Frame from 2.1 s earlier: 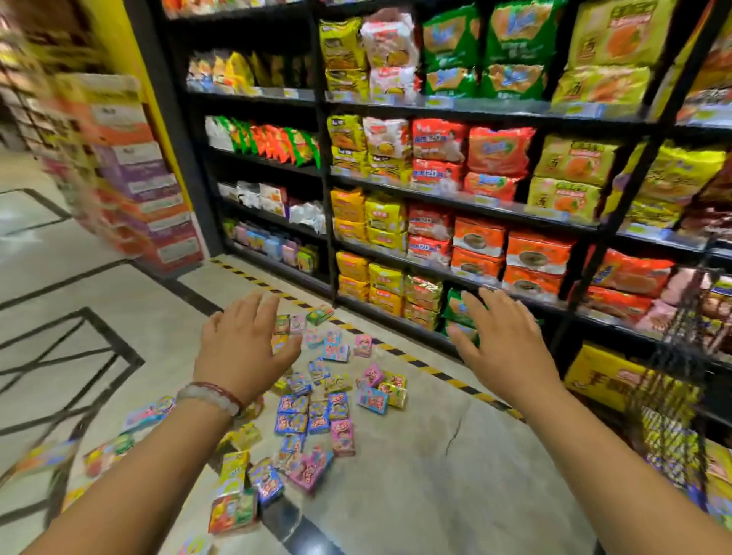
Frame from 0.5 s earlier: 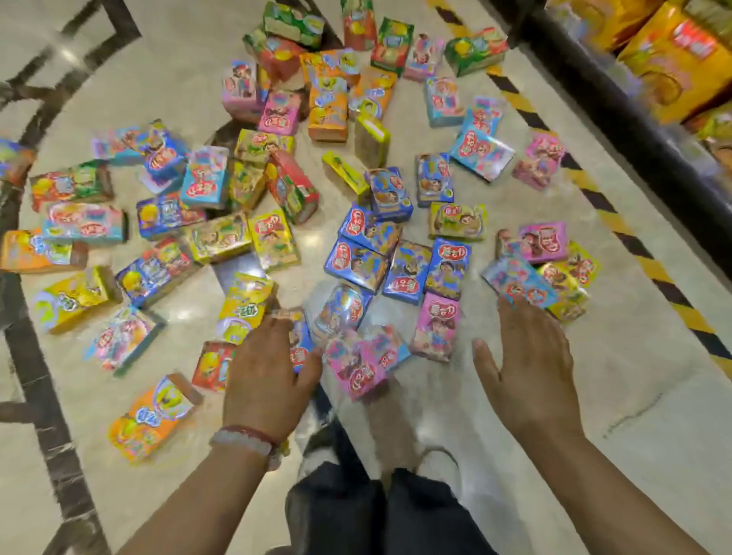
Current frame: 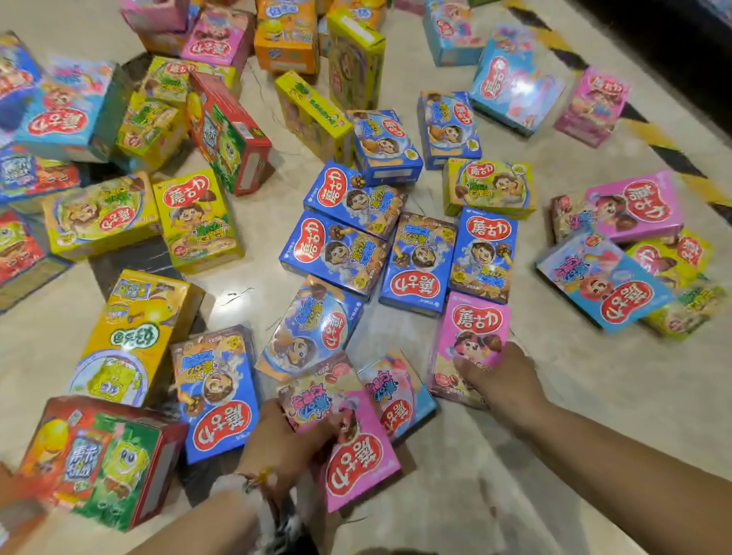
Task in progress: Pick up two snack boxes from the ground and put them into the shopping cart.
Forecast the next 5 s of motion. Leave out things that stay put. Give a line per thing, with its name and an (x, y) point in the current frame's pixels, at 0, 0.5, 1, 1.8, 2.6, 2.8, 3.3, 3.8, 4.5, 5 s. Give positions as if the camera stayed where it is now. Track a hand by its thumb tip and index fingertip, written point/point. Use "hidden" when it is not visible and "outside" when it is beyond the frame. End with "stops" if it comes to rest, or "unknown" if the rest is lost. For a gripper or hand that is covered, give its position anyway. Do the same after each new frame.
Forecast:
pink snack box: (340, 433) (323, 409) hidden hidden hidden hidden hidden hidden hidden hidden
pink snack box: (469, 347) (509, 351) hidden hidden hidden hidden hidden hidden hidden hidden
left hand: (349, 419)/(322, 407) (342, 389)/(304, 361) unknown
right hand: (447, 355)/(468, 353) (524, 361)/(517, 352) unknown

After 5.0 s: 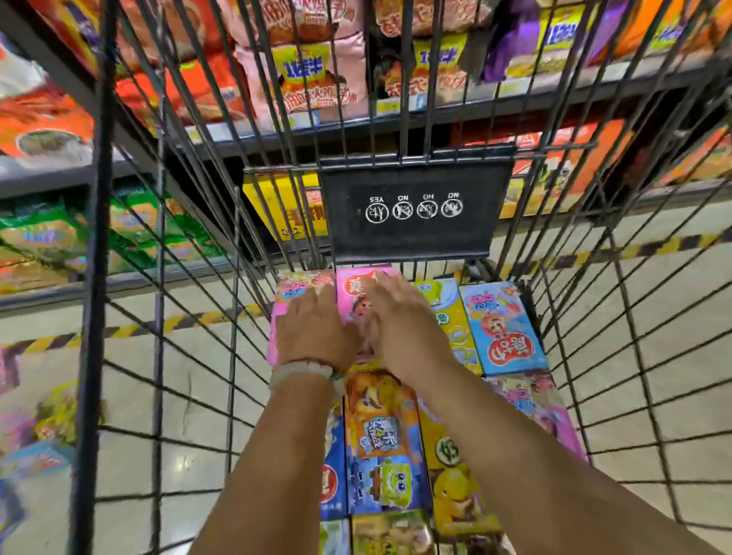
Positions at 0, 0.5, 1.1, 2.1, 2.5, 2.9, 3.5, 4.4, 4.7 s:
pink snack box: (300, 298) (307, 337) stops
pink snack box: (360, 298) (369, 312) stops

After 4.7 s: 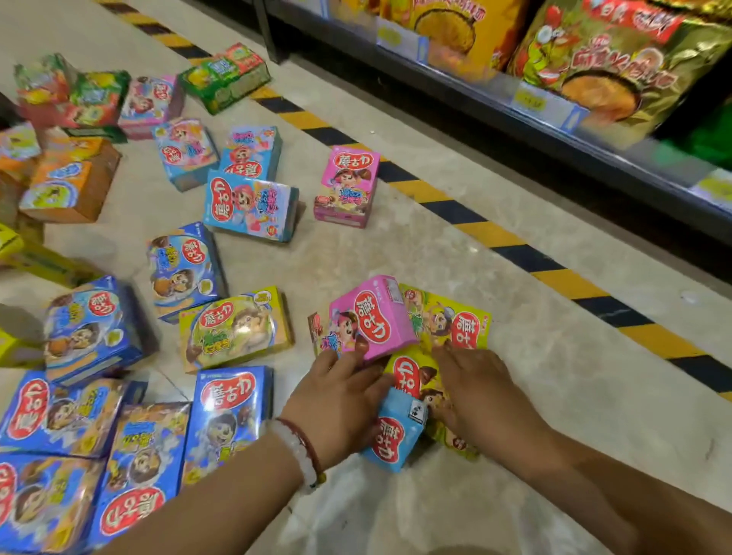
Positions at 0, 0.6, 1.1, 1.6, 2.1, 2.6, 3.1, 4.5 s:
light blue snack box: (392, 427) (210, 393) hidden hidden hidden hidden hidden hidden
yellow-green snack box: (423, 389) (664, 382) hidden hidden hidden hidden hidden hidden
left hand: (370, 447)/(384, 390) (196, 405)/(185, 350) unknown
right hand: (443, 450)/(443, 375) (654, 369)/(688, 307) unknown

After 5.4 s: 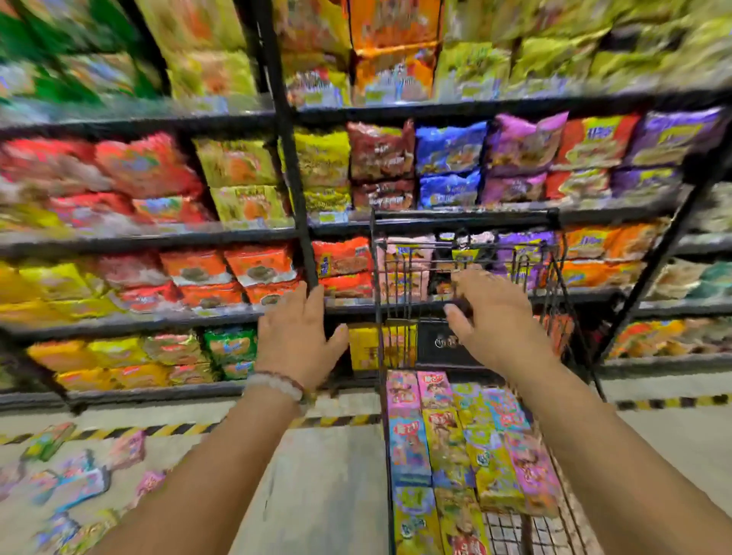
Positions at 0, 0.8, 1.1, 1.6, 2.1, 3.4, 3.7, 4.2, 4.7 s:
left hand: (346, 316)/(320, 278) outside outside unknown
right hand: (446, 305)/(450, 277) (400, 450)/(406, 356) (284, 546)/(304, 424) outside outside (27, 312)/(57, 297) (57, 323)/(83, 310) (146, 418)/(155, 405) (176, 481)/(175, 458)

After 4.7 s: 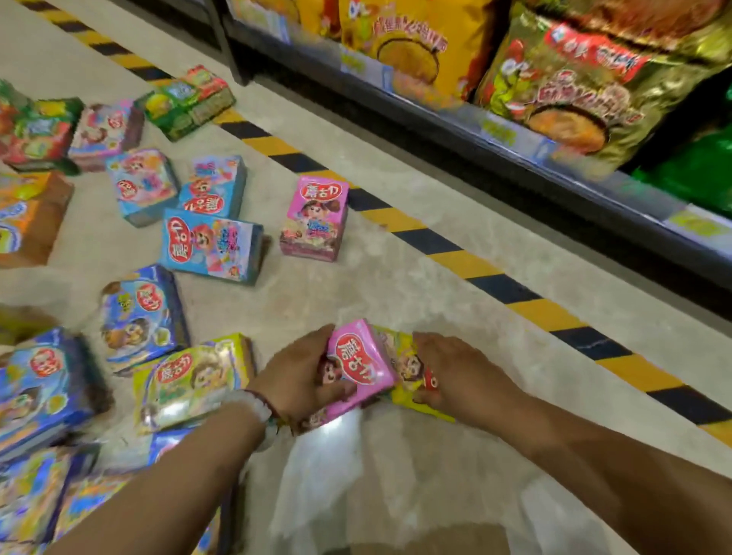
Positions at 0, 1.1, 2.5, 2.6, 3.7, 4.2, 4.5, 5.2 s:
pink snack box: (347, 372) (195, 344) hidden hidden hidden hidden hidden hidden
yellow-green snack box: (409, 372) (670, 330) hidden hidden hidden hidden hidden hidden
left hand: (355, 386)/(336, 330) (143, 292)/(125, 324) unknown
right hand: (409, 392)/(415, 321) outside/(664, 296) unknown

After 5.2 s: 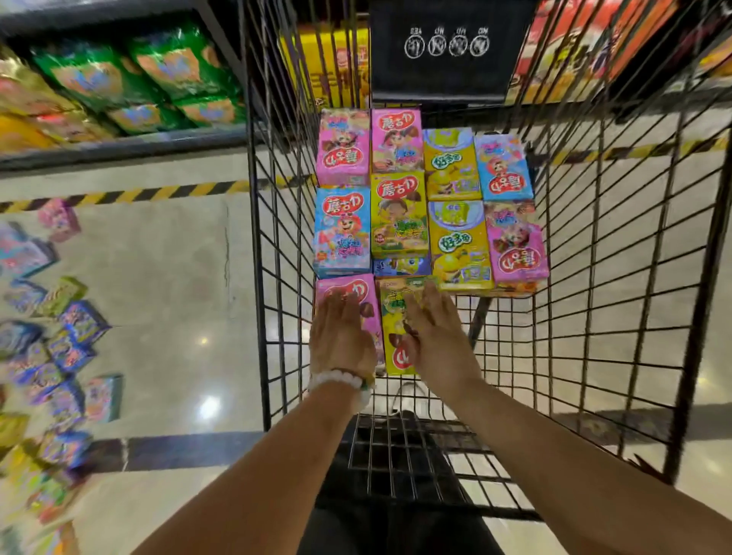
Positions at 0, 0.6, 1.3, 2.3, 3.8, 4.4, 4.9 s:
pink snack box: (349, 315) (350, 337) (339, 338) (339, 338) hidden hidden hidden
yellow-green snack box: (403, 325) (400, 333) (403, 347) (403, 347) hidden hidden hidden
left hand: (354, 324)/(348, 282) (364, 275)/(349, 231) unknown
right hand: (404, 329)/(410, 290) (392, 285)/(403, 241) unknown

